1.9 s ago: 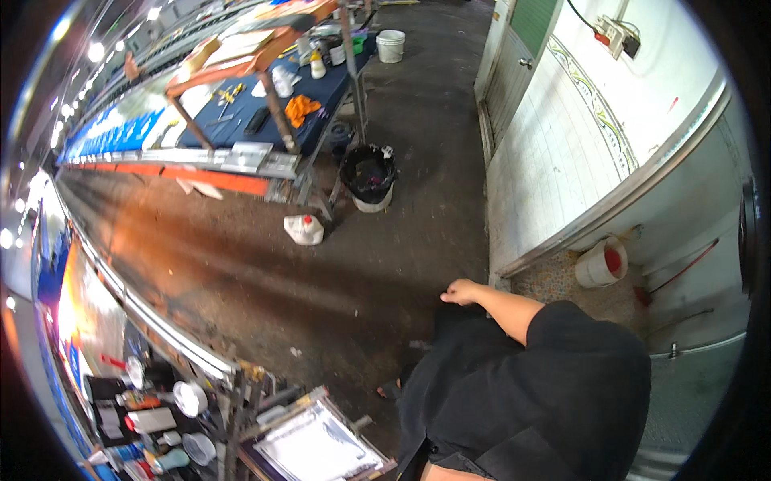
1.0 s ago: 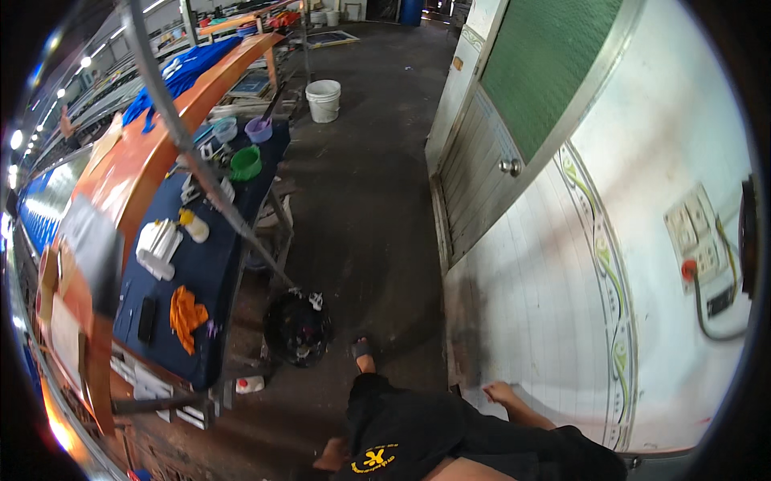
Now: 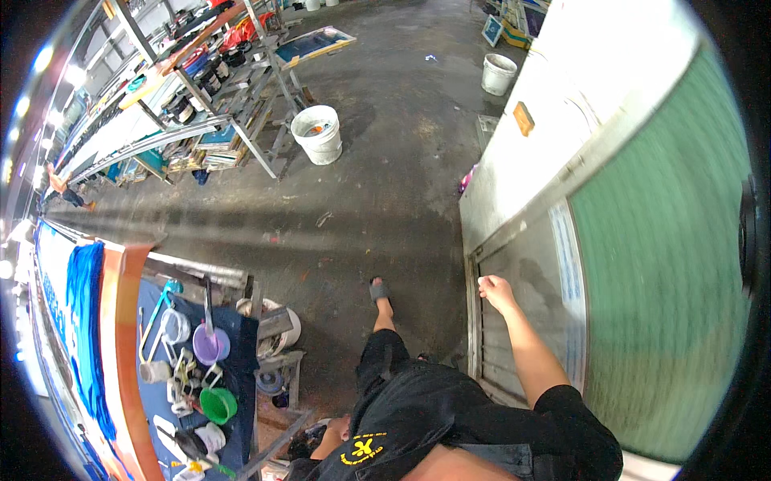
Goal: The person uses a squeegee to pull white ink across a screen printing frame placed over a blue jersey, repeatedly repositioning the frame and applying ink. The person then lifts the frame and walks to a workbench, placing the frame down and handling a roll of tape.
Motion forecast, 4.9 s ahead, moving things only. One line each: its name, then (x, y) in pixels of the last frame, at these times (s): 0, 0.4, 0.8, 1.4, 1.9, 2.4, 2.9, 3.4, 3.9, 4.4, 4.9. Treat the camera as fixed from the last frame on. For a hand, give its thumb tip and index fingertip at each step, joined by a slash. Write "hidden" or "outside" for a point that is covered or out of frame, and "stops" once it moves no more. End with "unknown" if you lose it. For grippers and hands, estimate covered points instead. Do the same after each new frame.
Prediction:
wooden squeegee with amber blade: hidden hidden hidden hidden hidden (304, 54) (302, 73) (318, 34) outside outside outside
left hand: (346, 413)/(352, 422) (339, 246)/(330, 255) (353, 146)/(348, 157) (328, 79)/(324, 85) (313, 35)/(299, 42) (312, 42)/(298, 49) (317, 34)/(303, 41) (315, 43)/(301, 49) (335, 4)/(328, 7) outside/(341, 2) (355, 9)/(353, 14)
right hand: (479, 283)/(478, 287) (472, 294)/(476, 302) (458, 212)/(464, 223) (412, 56)/(416, 59) (432, 56)/(435, 58) (339, 73)/(344, 76) (304, 99)/(308, 102) (335, 61)/(336, 66) (360, 4)/(356, 9) (364, 5)/(359, 10) (358, 14)/(354, 21)

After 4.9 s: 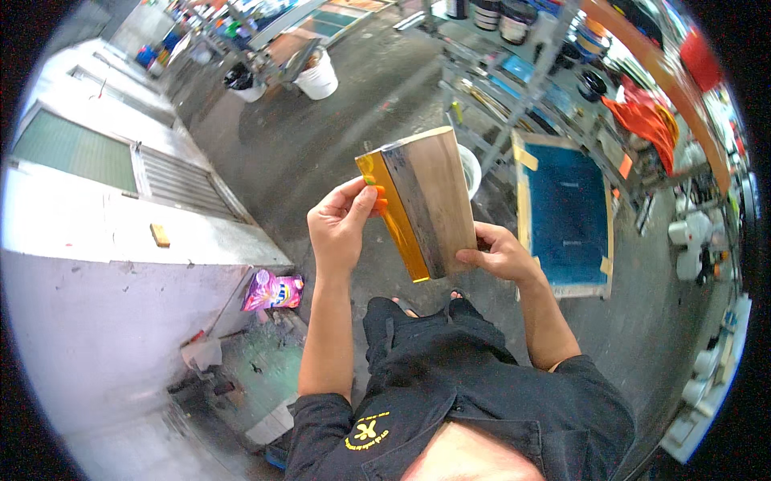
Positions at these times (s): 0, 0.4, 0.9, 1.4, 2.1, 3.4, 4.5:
wooden squeegee with amber blade: (418, 203) (273, 157) (214, 126) (174, 68) (159, 63) (146, 69) (172, 31)
orange rag: hidden hidden hidden hidden (180, 22) (232, 22) (210, 24)
left hand: (368, 185)/(374, 180) (269, 173)/(269, 170) (223, 164)/(220, 156) (196, 106)/(200, 108) (180, 89)/(176, 85) (154, 99)/(157, 103) (182, 43)/(184, 47)
right hand: (459, 258)/(454, 240) (360, 181)/(359, 164) (259, 133)/(252, 146) (212, 91)/(216, 99) (201, 86)/(200, 86) (231, 24)/(237, 21) (221, 21)/(225, 23)

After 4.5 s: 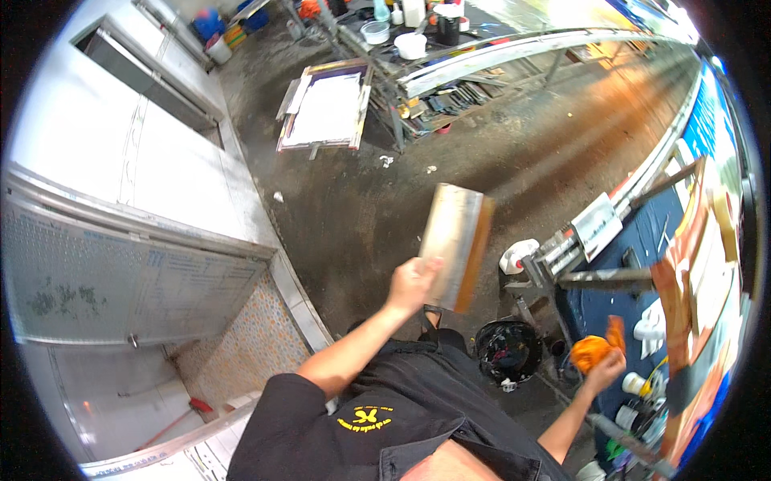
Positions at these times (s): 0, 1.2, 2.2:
wooden squeegee with amber blade: (455, 247) (378, 104) (320, 71)
orange rag: (595, 349) (598, 290) (598, 290)
left hand: (438, 261)/(432, 271) (264, 136)/(270, 145) (283, 94)/(287, 106)
right hand: (610, 351)/(607, 356) (377, 107)/(388, 109) (316, 73)/(326, 72)

